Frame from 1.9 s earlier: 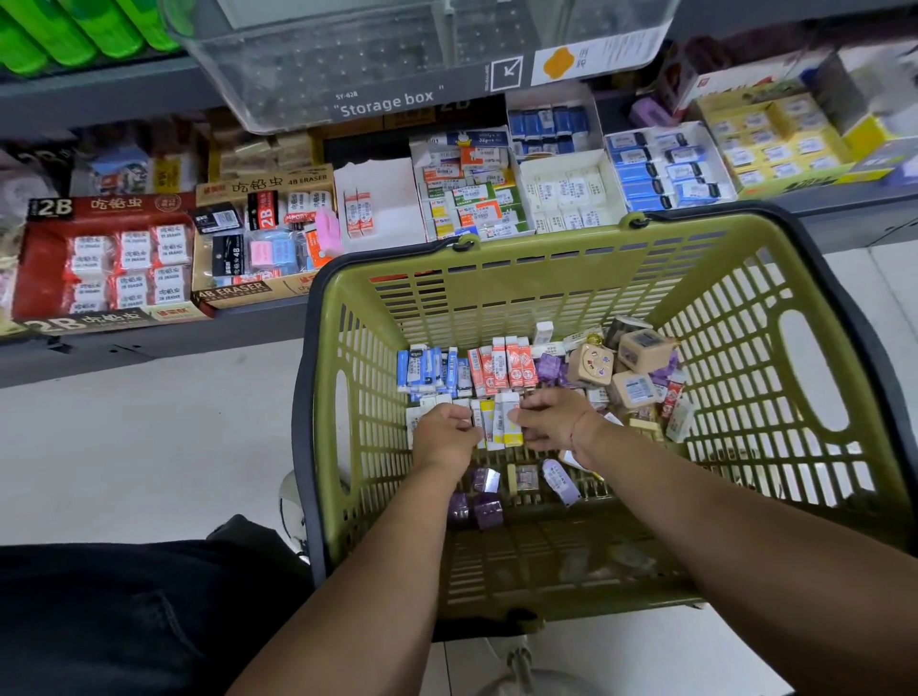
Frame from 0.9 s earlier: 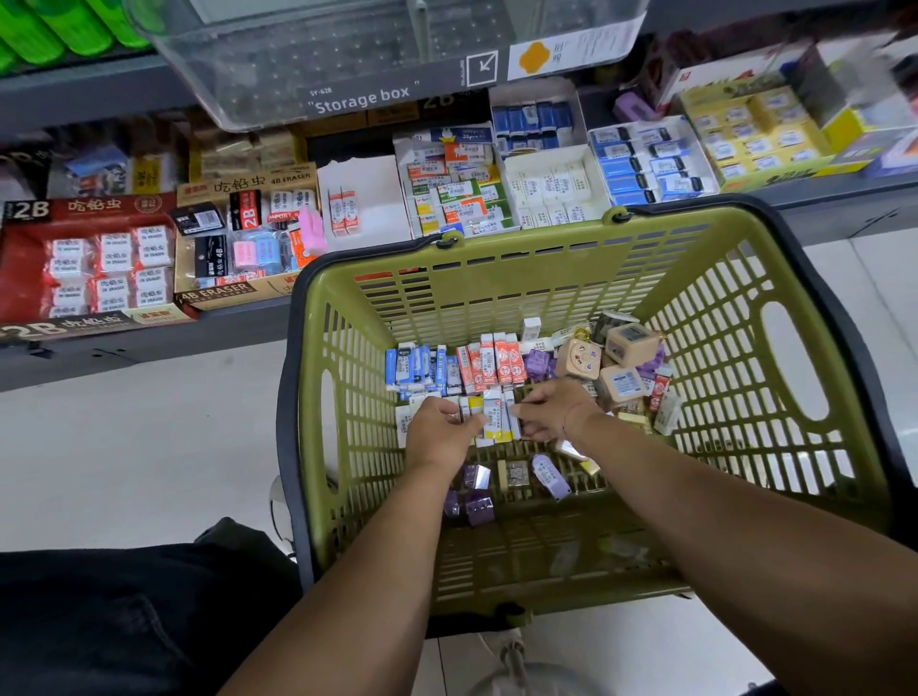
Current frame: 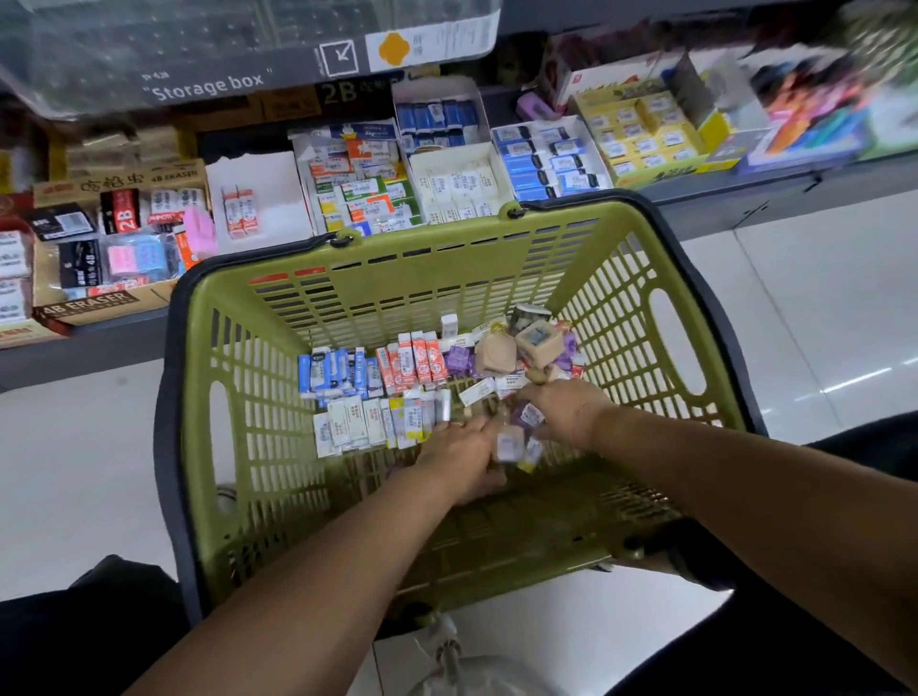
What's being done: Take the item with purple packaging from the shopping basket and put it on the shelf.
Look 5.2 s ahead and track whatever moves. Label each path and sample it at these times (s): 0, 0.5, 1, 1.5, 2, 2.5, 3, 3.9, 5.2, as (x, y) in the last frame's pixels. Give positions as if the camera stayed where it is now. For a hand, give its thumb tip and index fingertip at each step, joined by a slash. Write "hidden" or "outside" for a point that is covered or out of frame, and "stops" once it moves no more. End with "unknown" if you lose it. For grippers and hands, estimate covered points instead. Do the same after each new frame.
bunch of red and white erasers: (479, 390) (479, 390) (483, 383) (486, 375) (467, 385) (422, 397) (442, 394) (433, 400) (440, 404)
beige bottle-shaped item: (509, 443) (516, 470) stops
left hand: (502, 477)/(503, 417) (498, 454)/(490, 422) (469, 401)/(471, 368) (483, 386)/(473, 373) (453, 335)/(486, 359) (409, 343)/(436, 370) (431, 340)/(464, 358) (451, 364)/(450, 371) (457, 362)/(458, 371)
right hand: (530, 430)/(517, 400) (504, 396)/(511, 361) (538, 399)/(522, 368) (509, 390)/(512, 386) (461, 351)/(470, 361) (491, 411)/(493, 387) (443, 364)/(452, 368) (553, 384)/(560, 384) (520, 451)/(551, 430)

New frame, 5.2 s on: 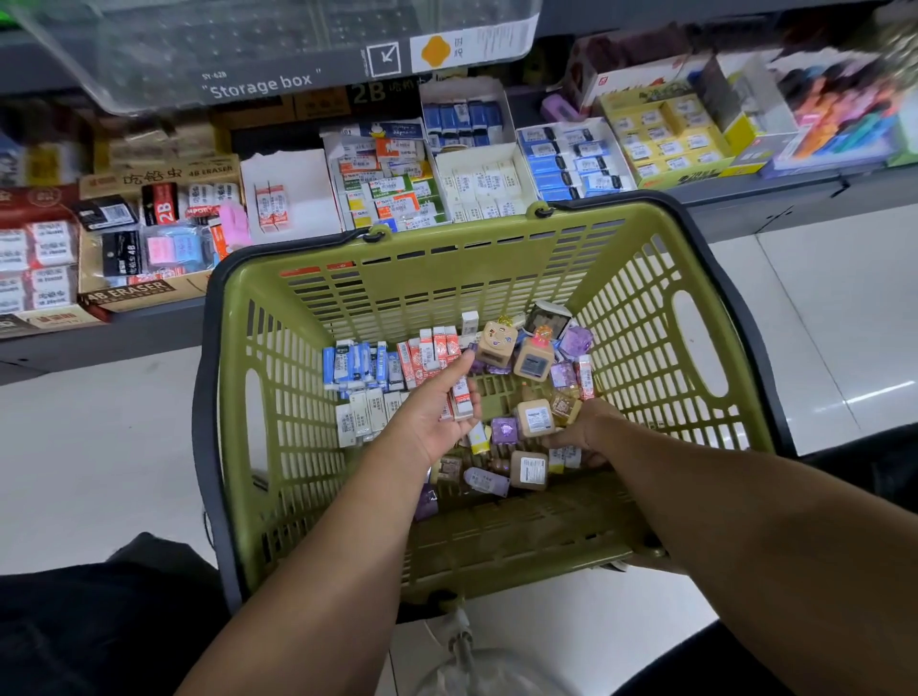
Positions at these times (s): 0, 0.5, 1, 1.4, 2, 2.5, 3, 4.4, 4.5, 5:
bunch of red and white erasers: (460, 399) (451, 400) (415, 390) (280, 356) (210, 359) (252, 370) (284, 371) (258, 334) (269, 339) (283, 341)
white eraser with yellow band: (556, 459) (550, 447) (415, 376) (252, 355) (150, 334) (237, 354) (411, 403) (442, 408) stops
red and white eraser: hidden hidden hidden hidden hidden hidden hidden (425, 289) (452, 325) (457, 347)
white eraser: hidden hidden hidden hidden hidden hidden hidden (258, 350) (271, 355) (292, 347)
left hand: (479, 358)/(479, 367) (472, 362)/(470, 368) (454, 370)/(430, 370) (319, 341)/(310, 341) (266, 344)/(254, 336) (309, 362)/(288, 351) (325, 318)/(313, 348) (281, 311)/(280, 322) (295, 317)/(295, 326) (309, 316)/(313, 320)
right hand: (536, 448)/(567, 430) (543, 448)/(554, 424) (435, 360)/(447, 353) (417, 375)/(398, 368) (374, 416)/(375, 396) (330, 277)/(308, 333) (424, 386)/(433, 395) (413, 291)/(408, 291) (445, 323)/(445, 325) (451, 334)/(467, 350)

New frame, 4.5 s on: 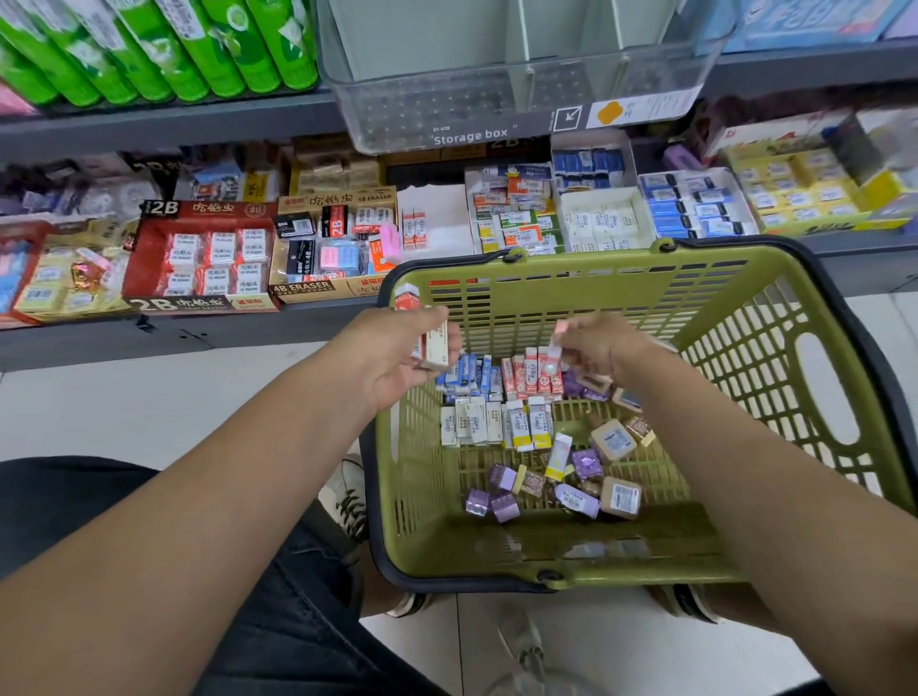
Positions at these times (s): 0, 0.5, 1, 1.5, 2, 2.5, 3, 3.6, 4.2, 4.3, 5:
bunch of red and white erasers: (426, 333) (436, 336) (436, 337) (397, 319) (416, 327) (389, 310) (419, 323) (514, 369) (524, 372) (525, 372) (510, 375)
red and white eraser: (555, 347) (554, 370) stops
white eraser: (436, 343) (452, 339) (458, 339) (462, 403) (464, 418) (464, 418) hidden hidden hidden hidden hidden
white eraser: hidden hidden hidden (404, 323) (429, 330) (475, 338) (464, 412) hidden hidden hidden hidden
left hand: (448, 318)/(448, 325) (461, 317)/(461, 322) (461, 317)/(461, 318) (423, 304)/(418, 312) (433, 310)/(425, 320) (427, 307)/(427, 326) (418, 307)/(431, 319) (520, 360)/(508, 366) (525, 365)/(516, 370) (528, 363)/(516, 369) (523, 428)/(501, 386)
right hand: (557, 342)/(556, 345) (555, 355)/(570, 371) (449, 322)/(443, 320) (459, 403)/(464, 399) (473, 380)/(464, 384) (461, 330)/(458, 335) (466, 399)/(468, 396) (584, 359)/(582, 369) (635, 373)/(632, 378) (635, 385)/(634, 388) (550, 463)/(559, 430)

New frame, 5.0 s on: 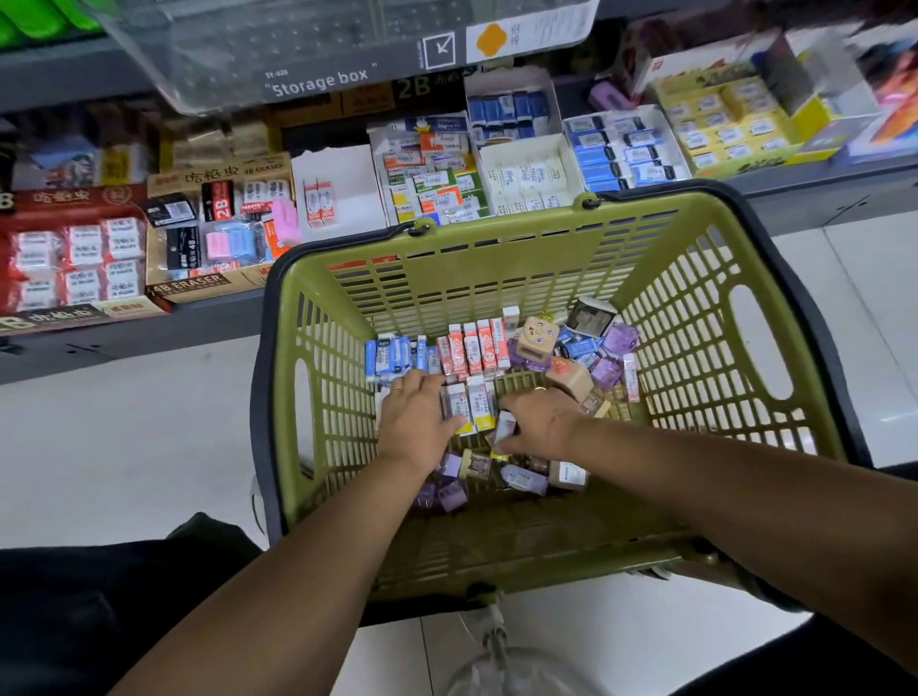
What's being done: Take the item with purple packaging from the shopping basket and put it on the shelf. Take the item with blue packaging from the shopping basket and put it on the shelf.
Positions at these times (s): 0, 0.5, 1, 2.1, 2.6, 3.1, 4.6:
white eraser with yellow end: (503, 433) (513, 405) (503, 400) hidden hidden hidden hidden
bunch of blue erasers: (579, 346) (579, 346) (579, 346) (579, 346) (579, 346) (579, 346) (601, 326)
small dark box: (590, 316) (590, 316) (590, 316) (590, 316) (600, 315) (615, 429) (615, 429)
left hand: (463, 411)/(437, 369) (466, 409)/(443, 373) (464, 406)/(442, 379) (512, 397)/(495, 337) (515, 400)/(492, 338) (512, 399)/(492, 340) (531, 355)/(510, 329)
right hand: (494, 444)/(503, 407) (519, 391)/(527, 399) (511, 402)/(515, 408) (578, 349)/(587, 359) (567, 329)/(607, 310) (588, 365)/(616, 381) (570, 350)/(589, 312)

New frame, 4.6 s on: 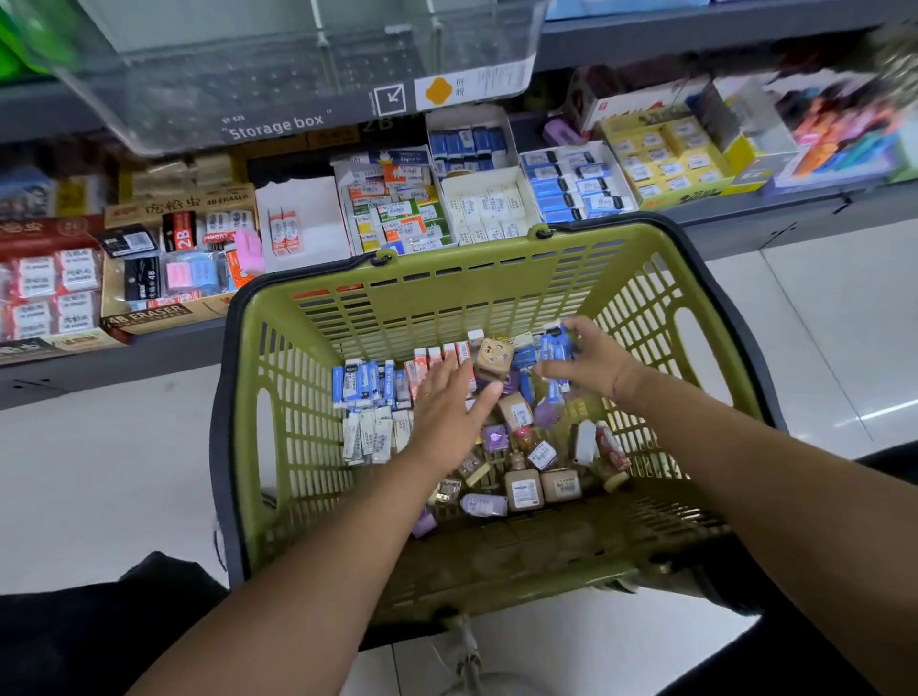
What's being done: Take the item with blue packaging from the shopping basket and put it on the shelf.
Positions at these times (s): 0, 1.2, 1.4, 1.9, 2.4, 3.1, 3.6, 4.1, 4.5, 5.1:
bunch of blue erasers: (554, 349) (235, 335) (221, 328) (232, 325) (263, 343) (236, 327) (276, 337) (233, 299) (254, 304) (330, 347)
left hand: (494, 377)/(474, 352) (282, 306)/(284, 318) (266, 298)/(272, 315) (278, 301)/(283, 317) (318, 320)/(309, 337) (276, 310)/(278, 314) (306, 319)/(304, 325) (264, 292)/(253, 304) (282, 299)/(290, 312) (292, 294)/(299, 289)
right hand: (532, 371)/(550, 334) (380, 356)/(389, 365) (378, 369)/(380, 388) (361, 374)/(366, 378) (312, 312)/(309, 329) (399, 391)/(389, 397) (326, 308)/(313, 322) (397, 349)/(394, 360) (391, 352)/(381, 359) (341, 356)/(344, 369)

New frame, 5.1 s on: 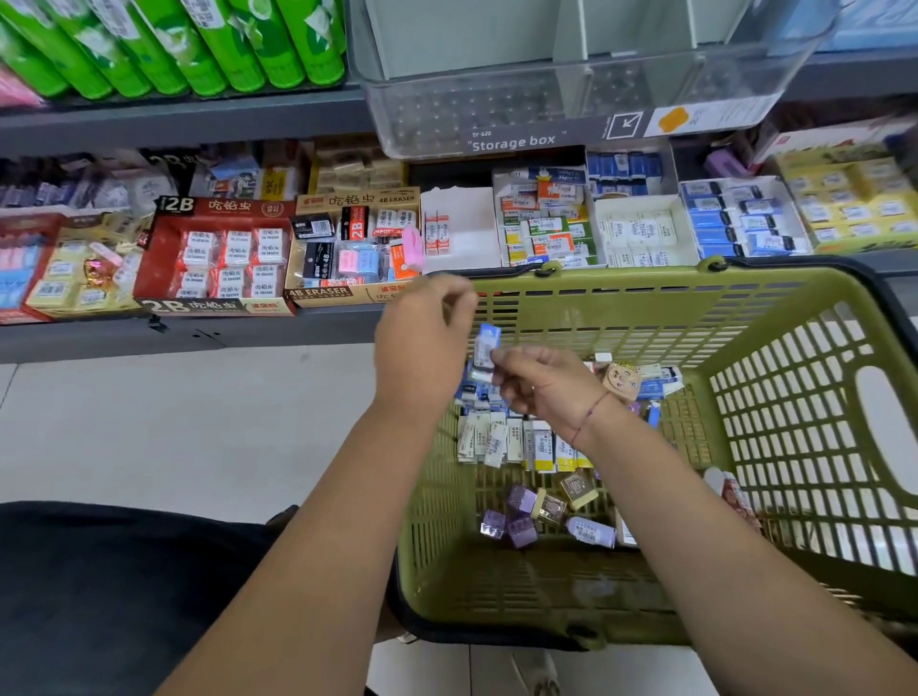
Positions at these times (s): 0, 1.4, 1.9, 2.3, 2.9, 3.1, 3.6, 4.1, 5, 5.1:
bunch of blue erasers: (486, 347) (500, 381) (500, 381) (500, 381) (500, 381) (500, 381) (500, 381) hidden hidden hidden
bunch of blue and white erasers: (660, 382) (658, 395) (658, 399) (668, 426) (664, 432) (665, 429) (689, 417) (562, 411) (453, 328) (458, 332)
left hand: (469, 293)/(471, 289) (411, 307)/(399, 275) (409, 311)/(394, 279) (411, 310)/(394, 281) (411, 308)/(393, 277) (411, 308)/(395, 276) (495, 307)/(481, 267) (539, 362)/(591, 383) (424, 296)/(479, 312) (432, 301)/(483, 316)
right hand: (490, 357)/(494, 370) (640, 412)/(666, 390) (647, 417)/(654, 393) (657, 458)/(674, 400) (651, 465)/(665, 406) (650, 461)/(665, 404) (675, 436)/(681, 395) (562, 404)/(556, 371) (487, 442)/(496, 454) (482, 446)/(492, 459)

